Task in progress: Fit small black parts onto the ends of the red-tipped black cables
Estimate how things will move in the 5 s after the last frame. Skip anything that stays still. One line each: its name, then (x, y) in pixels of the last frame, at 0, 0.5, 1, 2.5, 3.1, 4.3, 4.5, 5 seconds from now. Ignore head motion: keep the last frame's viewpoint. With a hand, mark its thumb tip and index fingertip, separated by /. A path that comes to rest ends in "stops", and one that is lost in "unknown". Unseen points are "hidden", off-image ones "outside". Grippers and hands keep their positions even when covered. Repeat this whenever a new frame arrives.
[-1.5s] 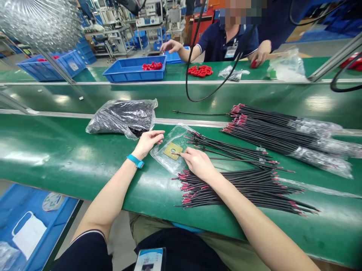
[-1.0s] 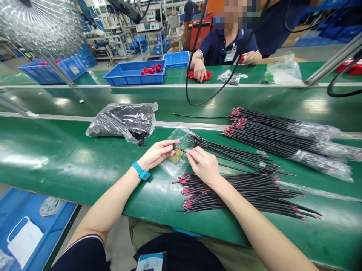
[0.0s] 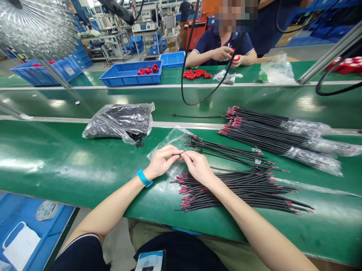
red-tipped black cable: (224, 169) (225, 168) (247, 161) hidden hidden hidden hidden hidden
red-tipped black cable: hidden hidden hidden (227, 170) (218, 164) (224, 166) (224, 167) (224, 169)
small black part: (180, 155) (180, 155) (194, 144) hidden hidden hidden hidden hidden
small black part: hidden hidden hidden (151, 138) (159, 140) (173, 149) (176, 151) (179, 154)
left hand: (180, 156)/(184, 153) (179, 158)/(178, 137) (152, 140)/(149, 139) (154, 140)/(156, 138) (162, 139)/(161, 131) (173, 151)/(175, 147) (177, 155)/(177, 150) (181, 158)/(182, 154)
right hand: (182, 154)/(181, 160) (183, 156)/(182, 161) (196, 147)/(197, 148) (191, 170)/(193, 168) (181, 156)/(179, 155) (184, 153)/(181, 152) (183, 155)/(181, 154) (181, 155)/(180, 160)

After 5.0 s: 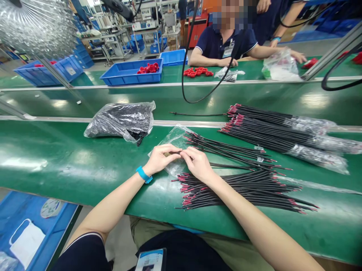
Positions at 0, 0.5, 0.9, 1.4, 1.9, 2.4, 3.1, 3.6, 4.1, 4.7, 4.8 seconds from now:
red-tipped black cable: (225, 167) (225, 167) (239, 161) hidden hidden hidden hidden hidden hidden hidden hidden
red-tipped black cable: hidden hidden hidden (225, 166) (215, 162) (225, 165) (225, 164) (226, 165) (226, 165) (222, 165) (222, 164)
small black part: (179, 152) (180, 152) (187, 145) hidden hidden hidden hidden hidden hidden hidden hidden
small black part: hidden hidden hidden hidden (142, 133) (160, 136) (170, 141) (173, 145) (178, 151) stops
left hand: (181, 156)/(183, 152) (181, 156)/(181, 153) (168, 142)/(168, 139) (142, 137)/(142, 136) (143, 136)/(142, 134) (163, 138)/(163, 133) (172, 145)/(173, 137) (173, 147)/(175, 142) (180, 155)/(179, 151) stops
right hand: (182, 153)/(181, 159) (183, 154)/(180, 158) (189, 150)/(188, 150) (193, 158)/(197, 155) (181, 153)/(180, 154) (184, 151)/(182, 150) (185, 150)/(182, 148) (186, 150)/(183, 148) (183, 152)/(183, 156) stops

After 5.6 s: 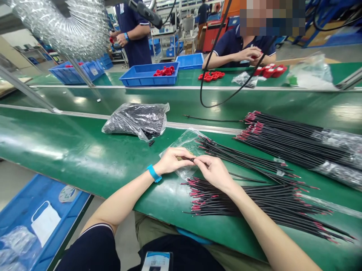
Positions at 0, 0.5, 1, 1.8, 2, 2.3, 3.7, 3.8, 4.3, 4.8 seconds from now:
red-tipped black cable: (236, 175) (256, 169) hidden hidden hidden hidden hidden hidden hidden hidden
red-tipped black cable: hidden hidden hidden (242, 177) (238, 173) (236, 174) (242, 174) (242, 173) (241, 174) (243, 176)
small black part: (193, 160) (209, 147) hidden hidden hidden hidden hidden hidden hidden hidden
small black part: hidden hidden hidden (162, 136) (165, 137) (172, 140) (194, 160) stops
left hand: (195, 165)/(197, 159) (170, 137)/(166, 135) (156, 139)/(154, 139) (164, 139)/(163, 138) (165, 139)/(165, 138) (176, 141)/(174, 140) (196, 163)/(195, 160) (194, 160)/(193, 156) (195, 163)/(195, 160) (194, 166)/(197, 151)
right hand: (195, 160)/(193, 165) (213, 154)/(211, 147) (207, 171)/(211, 170) (200, 159)/(198, 160) (195, 159)/(192, 160) (195, 160)/(195, 163) (194, 161)/(195, 167) (194, 160)/(192, 161) (196, 161)/(194, 166) (197, 161)/(196, 162)

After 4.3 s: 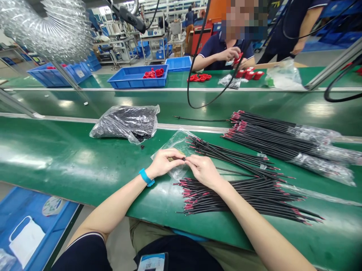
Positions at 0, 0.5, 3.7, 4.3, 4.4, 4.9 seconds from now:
red-tipped black cable: hidden hidden (230, 170) (221, 167) stops
left hand: (185, 162)/(185, 159) (184, 165)/(186, 151) (162, 139)/(164, 135) stops
right hand: (186, 161)/(185, 165) (187, 160)/(186, 162) (192, 157)/(187, 155) (187, 156)/(180, 155) (186, 157)/(182, 156) (185, 159)/(183, 161)

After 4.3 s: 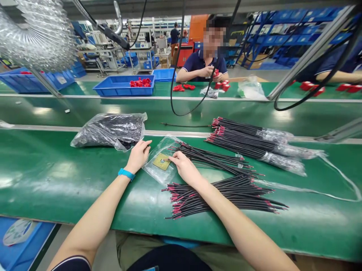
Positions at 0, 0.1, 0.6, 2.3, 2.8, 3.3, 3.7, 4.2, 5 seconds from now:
red-tipped black cable: (205, 168) (204, 167) (206, 168) hidden hidden (203, 175) (206, 172) (205, 172) (215, 161)
small black part: (148, 145) (148, 144) (148, 144) hidden hidden (168, 161) (170, 161) (170, 163) (184, 149)

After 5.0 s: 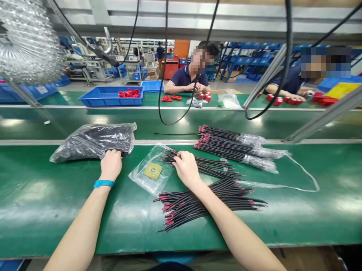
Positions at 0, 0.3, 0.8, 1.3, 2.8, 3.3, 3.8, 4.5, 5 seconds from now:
red-tipped black cable: hidden hidden (200, 190) (198, 182) (197, 179) (200, 179) (197, 177) (200, 178) (202, 181)
small black part: hidden hidden hidden hidden (150, 160) (152, 160) (149, 160) (157, 165) (162, 170)
left hand: (121, 157)/(120, 157) (120, 157)/(121, 159) (120, 156)/(119, 157) (123, 158)/(122, 157) (150, 161)/(153, 156) (150, 161)/(152, 158) (150, 160)/(152, 157) (156, 168)/(158, 162) (161, 173)/(164, 168)
right hand: (174, 162)/(174, 160) (172, 195)/(175, 191) (176, 199)/(178, 196) (169, 175)/(168, 176) (166, 167)/(164, 168) (166, 167)/(165, 167) (167, 168)/(164, 165) (165, 170)/(164, 169) (166, 171)/(166, 176)

